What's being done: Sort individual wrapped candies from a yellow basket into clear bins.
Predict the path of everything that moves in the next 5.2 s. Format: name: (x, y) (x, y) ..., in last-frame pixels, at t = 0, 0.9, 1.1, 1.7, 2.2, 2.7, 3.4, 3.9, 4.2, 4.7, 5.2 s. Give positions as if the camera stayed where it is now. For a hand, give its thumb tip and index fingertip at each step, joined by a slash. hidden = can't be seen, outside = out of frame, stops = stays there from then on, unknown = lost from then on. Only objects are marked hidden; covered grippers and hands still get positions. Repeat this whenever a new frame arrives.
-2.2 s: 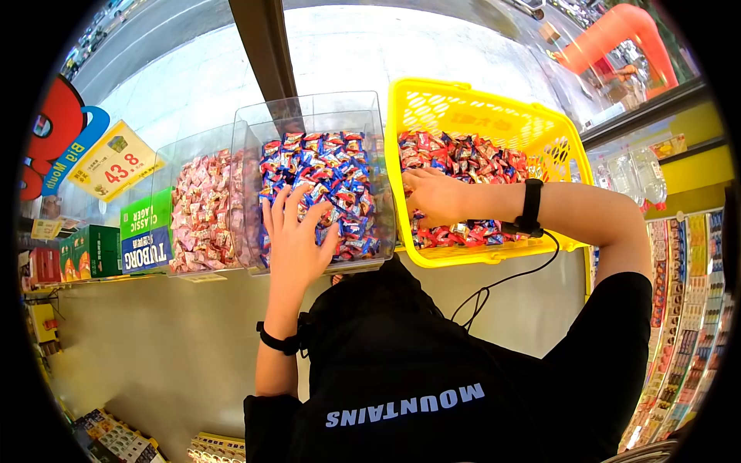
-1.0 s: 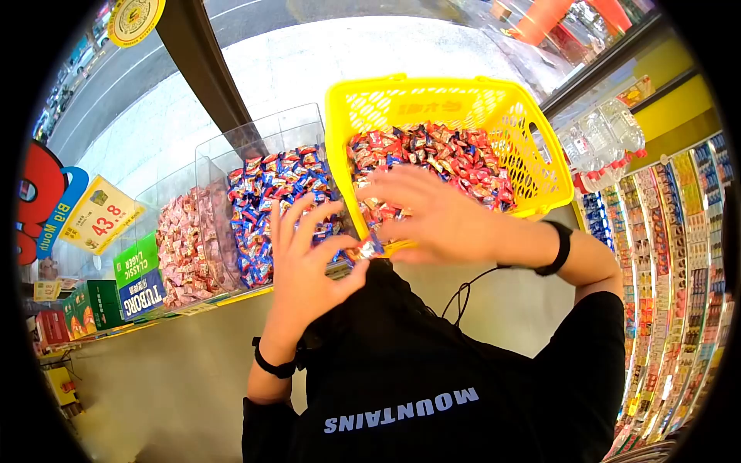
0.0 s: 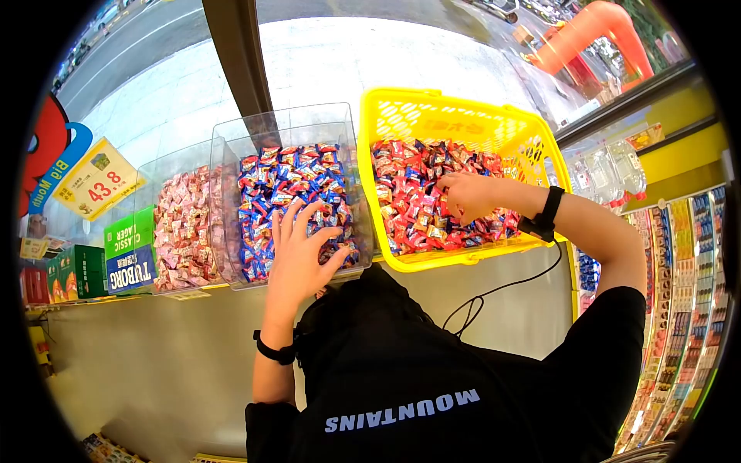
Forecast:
blue wrapped candy: (439, 191) (369, 258) (350, 231) hidden hidden hidden hidden hidden hidden hidden hidden
blue wrapped candy: hidden hidden hidden hidden (404, 190) (367, 284) (349, 262) hidden hidden hidden hidden
left hand: (343, 251)/(334, 234) (379, 266)/(363, 241) (346, 250)/(333, 234) (319, 240)/(311, 223) (322, 244)/(317, 223) (357, 281)/(357, 265) (346, 271)/(335, 263) (314, 237)/(303, 230) (342, 237)/(333, 214) (334, 230)/(324, 207) (333, 226)/(324, 207)
right hand: (466, 227)/(467, 220) (399, 256)/(380, 246) (412, 216)/(405, 207) (418, 187)/(420, 179) (412, 203)/(403, 179) (378, 288)/(361, 280) (368, 270)/(372, 253) (392, 269)/(391, 252) (477, 235)/(472, 214) (438, 178)/(418, 143) (426, 226)/(394, 198)

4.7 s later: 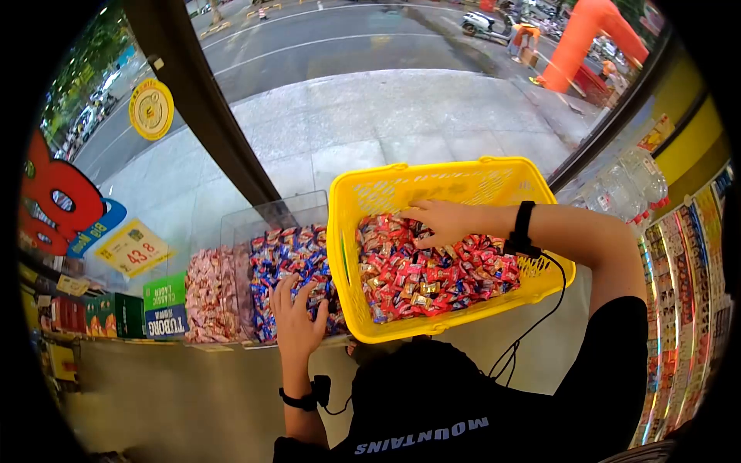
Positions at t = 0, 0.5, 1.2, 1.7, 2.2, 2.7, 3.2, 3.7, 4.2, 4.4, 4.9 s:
blue wrapped candy: hidden hidden hidden hidden (405, 290) (385, 308) hidden hidden hidden hidden hidden
left hand: (321, 303)/(311, 285) (320, 300)/(310, 285) (319, 301)/(312, 291) (320, 301)/(313, 293) (319, 301)/(313, 291) (393, 316)/(377, 310) (315, 308)/(302, 308) (345, 257)/(339, 232) (507, 214)/(510, 198) (487, 235)/(489, 221) (471, 226)/(470, 216)
right hand: (419, 246)/(399, 214) (412, 292)/(381, 268) (387, 260)/(365, 239) (389, 265)/(374, 246) (423, 305)/(395, 278) (412, 346)/(397, 324) (451, 305)/(450, 282) (454, 305)/(450, 289) (523, 283)/(523, 264) (536, 269)/(538, 250) (531, 272)/(534, 254)

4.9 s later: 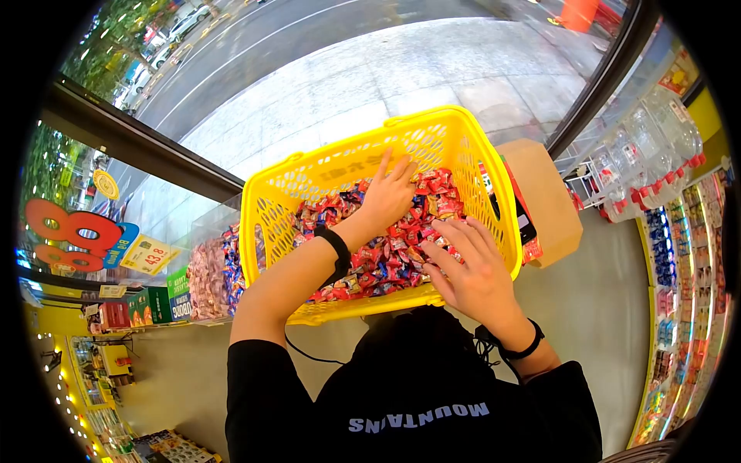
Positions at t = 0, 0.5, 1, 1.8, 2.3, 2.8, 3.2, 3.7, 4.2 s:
blue wrapped candy: hidden (416, 202) (324, 288) hidden hidden hidden hidden hidden hidden
blue wrapped candy: hidden hidden hidden hidden hidden (325, 251) (267, 306) (251, 284) hidden
left hand: (409, 198)/(407, 187) (409, 213)/(402, 206) (304, 292)/(305, 283) (254, 279)/(243, 275) (253, 281)/(245, 278) (249, 282)/(240, 275) (271, 316)/(253, 296) (252, 292)/(242, 283) (259, 289)/(255, 290)
right hand: (431, 266)/(428, 245) (430, 261)/(436, 239) (353, 302)/(352, 286) (380, 239)/(390, 227) (427, 207)/(431, 194) (333, 261)/(328, 244) (278, 310)/(260, 296) (323, 270)/(317, 253) (325, 249)/(331, 232)

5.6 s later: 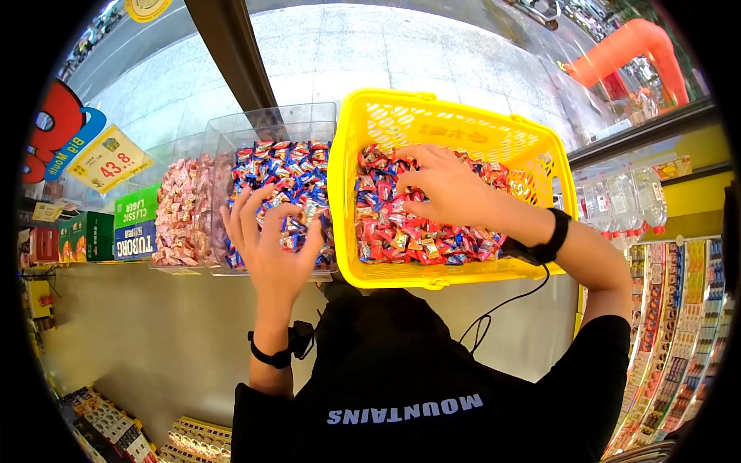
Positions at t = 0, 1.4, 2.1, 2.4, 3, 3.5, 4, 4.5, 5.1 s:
left hand: (310, 223)/(297, 215) (374, 263)/(356, 238) (292, 231)/(271, 214) (292, 229)/(271, 208) (287, 226)/(273, 208) (340, 270)/(351, 255) (364, 274)/(367, 259) (299, 234)/(291, 218) (298, 233)/(288, 216)
right hand: (407, 205)/(403, 191) (391, 246)/(385, 235) (380, 207)/(377, 190) (376, 202)/(378, 189) (371, 201)/(374, 187) (381, 278)/(382, 257) (386, 277)/(384, 256) (384, 211)/(381, 195) (374, 201)/(368, 190)

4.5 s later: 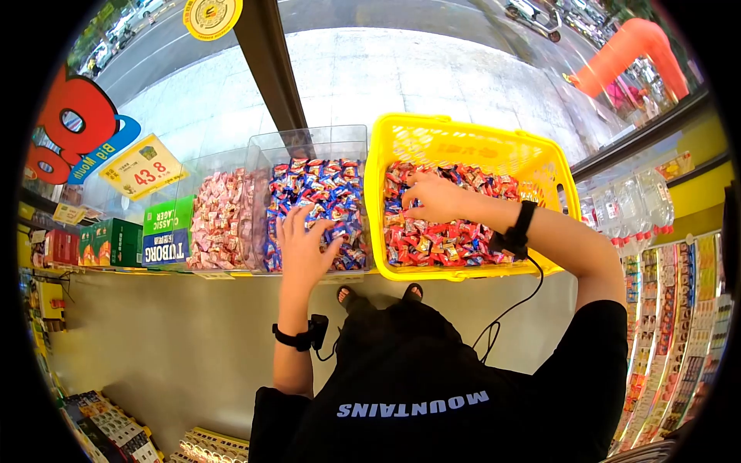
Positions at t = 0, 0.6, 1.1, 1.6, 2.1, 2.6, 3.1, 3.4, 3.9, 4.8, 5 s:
blue wrapped candy: hidden hidden hidden hidden hidden hidden hidden hidden hidden (522, 254) (502, 253)
left hand: (335, 239)/(329, 224) (334, 238)/(325, 223) (404, 255)/(390, 234) (413, 256)/(409, 239) (324, 242)/(319, 223) (417, 162)/(437, 139) (508, 198)/(515, 184) (499, 211)/(504, 198) (489, 198)/(491, 194) (511, 259)/(522, 244) (497, 267)/(503, 243)
right hand: (410, 219)/(406, 205) (400, 211)/(394, 202) (410, 254)/(387, 238) (428, 249)/(426, 236) (467, 247)/(463, 233) (522, 238)/(527, 227) (545, 235)/(552, 221) (547, 232)/(555, 217) (549, 236)/(556, 224) (536, 256)/(538, 245) (513, 258)/(515, 249)

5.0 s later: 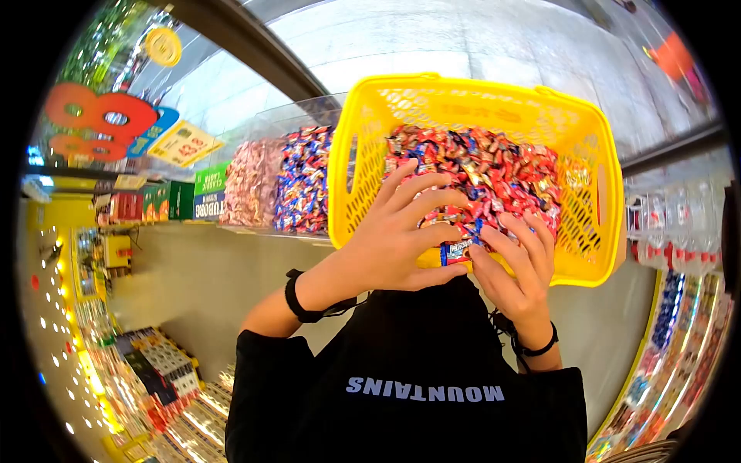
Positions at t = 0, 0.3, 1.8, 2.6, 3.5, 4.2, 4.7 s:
blue wrapped candy: (459, 250) (344, 205) hidden hidden hidden hidden hidden
dark wrapped candy: hidden hidden hidden hidden (569, 244) (408, 233) (305, 193)
left hand: (452, 265)/(456, 237) (344, 213)/(335, 196) (361, 151)/(388, 116) (539, 204)/(559, 190) (569, 235)/(577, 225) (386, 232)/(381, 226) (297, 199)/(294, 198)
right hand: (478, 258)/(478, 248) (450, 234)/(441, 221) (545, 242)/(551, 230) (575, 244)/(586, 234) (553, 244)/(577, 230) (423, 235)/(417, 211) (399, 219)/(392, 202)

